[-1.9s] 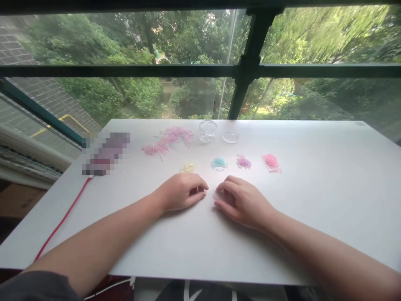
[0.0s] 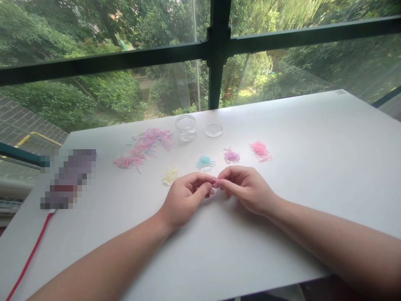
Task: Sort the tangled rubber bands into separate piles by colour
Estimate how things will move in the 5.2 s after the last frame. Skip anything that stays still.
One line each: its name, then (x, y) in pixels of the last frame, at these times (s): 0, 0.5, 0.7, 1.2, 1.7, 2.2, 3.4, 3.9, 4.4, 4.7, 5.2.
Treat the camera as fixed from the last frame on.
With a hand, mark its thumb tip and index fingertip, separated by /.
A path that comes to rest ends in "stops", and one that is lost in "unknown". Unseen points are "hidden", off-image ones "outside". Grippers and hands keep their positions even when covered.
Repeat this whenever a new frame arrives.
pink rubber band: (215, 182) (219, 180) (218, 184) (212, 198) (253, 146) hidden hidden hidden hidden hidden hidden
left hand: (213, 185)/(215, 183) (207, 201)/(206, 201) (204, 195)/(203, 199) (211, 197)/(211, 202) (208, 193)/(210, 192) (209, 197)/(208, 198) (211, 206)/(214, 208) (207, 165)/(210, 153) (207, 167)/(210, 160) (205, 169)/(208, 163) (162, 153)/(170, 150)
right hand: (218, 182)/(217, 187) (225, 181)/(225, 185) (227, 187)/(224, 191) (219, 200)/(216, 202) (255, 150)/(251, 153) (276, 144)/(260, 141) (251, 150)/(248, 147) (239, 160)/(234, 160) (237, 169)/(232, 172) (244, 184)/(239, 190) (255, 291)/outside

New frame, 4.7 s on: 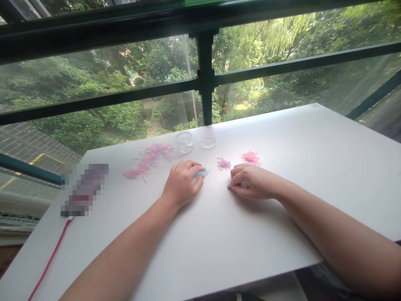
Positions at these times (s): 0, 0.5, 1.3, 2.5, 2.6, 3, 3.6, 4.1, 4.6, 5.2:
tangled bunch of mixed-colour rubber bands: (137, 171) (137, 171) (137, 171) (152, 159) (150, 158) (131, 156) (125, 158) (119, 166) (163, 188) (219, 215)
left hand: (201, 176)/(204, 171) (165, 164)/(171, 161) (136, 175)/(131, 170) (157, 160)/(156, 160) (153, 156)/(153, 160) (129, 152)/(136, 158) (120, 152)/(127, 161) (112, 160)/(122, 171) (216, 209)/(212, 215) (225, 214)/(221, 207)
right hand: (236, 188)/(233, 194) (248, 283)/(251, 296) (208, 241)/(215, 240) (205, 236)/(214, 233) (204, 235)/(214, 233) (204, 236)/(213, 234) (204, 235)/(212, 233) (202, 231)/(212, 227) (228, 204)/(238, 205) (228, 198)/(238, 202)

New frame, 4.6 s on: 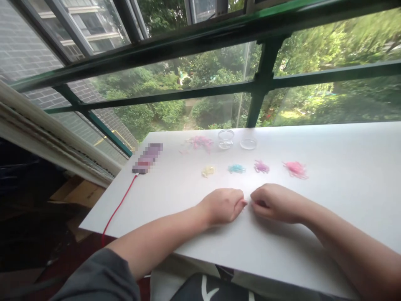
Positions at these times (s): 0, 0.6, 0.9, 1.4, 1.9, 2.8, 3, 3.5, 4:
tangled bunch of mixed-colour rubber bands: (203, 170) (247, 209) (240, 205) stops
left hand: (246, 203)/(240, 208) (254, 211)/(250, 205) (234, 192)/(242, 190) (233, 201)/(238, 199) (232, 196)/(237, 197) (232, 190)/(235, 190) (232, 190)/(235, 191) (232, 189)/(243, 190) (225, 182)/(233, 183)
right hand: (258, 205)/(269, 208) (259, 199)/(270, 206) (257, 201)/(253, 201) (251, 203)/(250, 205) (257, 202)/(254, 203) (256, 199)/(255, 200) (256, 198)/(255, 199) (253, 196)/(254, 197) (253, 191)/(254, 193)

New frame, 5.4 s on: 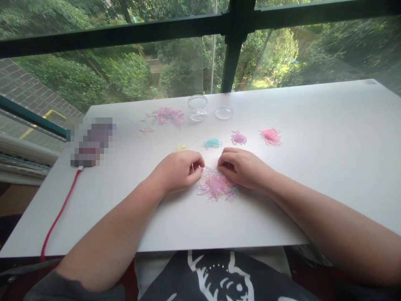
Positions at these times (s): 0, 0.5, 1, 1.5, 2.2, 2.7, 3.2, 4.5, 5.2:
left hand: (199, 170)/(202, 169) (208, 169)/(210, 170) (179, 154)/(180, 155) (172, 146)/(173, 147) (200, 174)/(205, 173) (200, 171)/(200, 173) (187, 159)/(188, 160) (184, 175)/(195, 168) (200, 175)/(201, 178)
right hand: (224, 167)/(221, 170) (222, 166)/(222, 169) (227, 164)/(228, 167) (228, 167)/(228, 170) (217, 194)/(206, 173) (218, 195)/(209, 179) (221, 189)/(210, 173) (234, 163)/(225, 164) (226, 166)/(223, 168)

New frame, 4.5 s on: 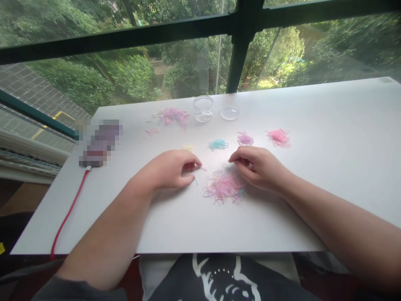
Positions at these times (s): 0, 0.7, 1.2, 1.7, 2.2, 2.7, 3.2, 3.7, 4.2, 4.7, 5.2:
left hand: (189, 176)/(201, 170) (206, 177)/(207, 180) (200, 181)/(207, 184) (204, 184)/(211, 189) (201, 182)/(206, 184) (209, 181)/(210, 186) (208, 182)/(208, 185) (209, 169)/(208, 172) (214, 175)/(214, 175) (218, 177)/(218, 176) (220, 178)/(219, 179)
right hand: (241, 165)/(231, 166) (232, 167)/(229, 170) (234, 155)/(232, 158) (233, 141)/(229, 142) (239, 169)/(232, 170) (239, 171)/(231, 169) (239, 171)/(231, 171) (238, 173)/(230, 173) (230, 182)/(229, 178) (225, 183)/(224, 178) (226, 182)/(227, 183)

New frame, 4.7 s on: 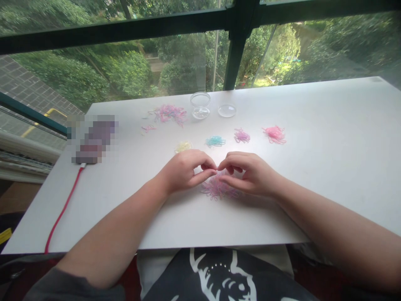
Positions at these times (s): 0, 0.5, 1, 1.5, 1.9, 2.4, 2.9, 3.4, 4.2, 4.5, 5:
left hand: (215, 173)/(215, 172) (216, 175)/(216, 175) (212, 170)/(213, 171) (214, 172)/(214, 173) (212, 173)/(212, 169) (205, 178)/(206, 174) (203, 176)/(208, 175) (207, 176)/(212, 169) (208, 172)/(208, 172) (208, 171)/(209, 171) (214, 177)/(215, 172)
right hand: (222, 179)/(221, 174) (223, 178)/(223, 179) (229, 179)/(229, 180) (226, 177)/(225, 177) (231, 171)/(228, 175) (231, 150)/(229, 153) (230, 149)/(229, 152) (237, 175)/(228, 173) (233, 170)/(231, 173) (234, 169)/(232, 170) (229, 166)/(232, 168)

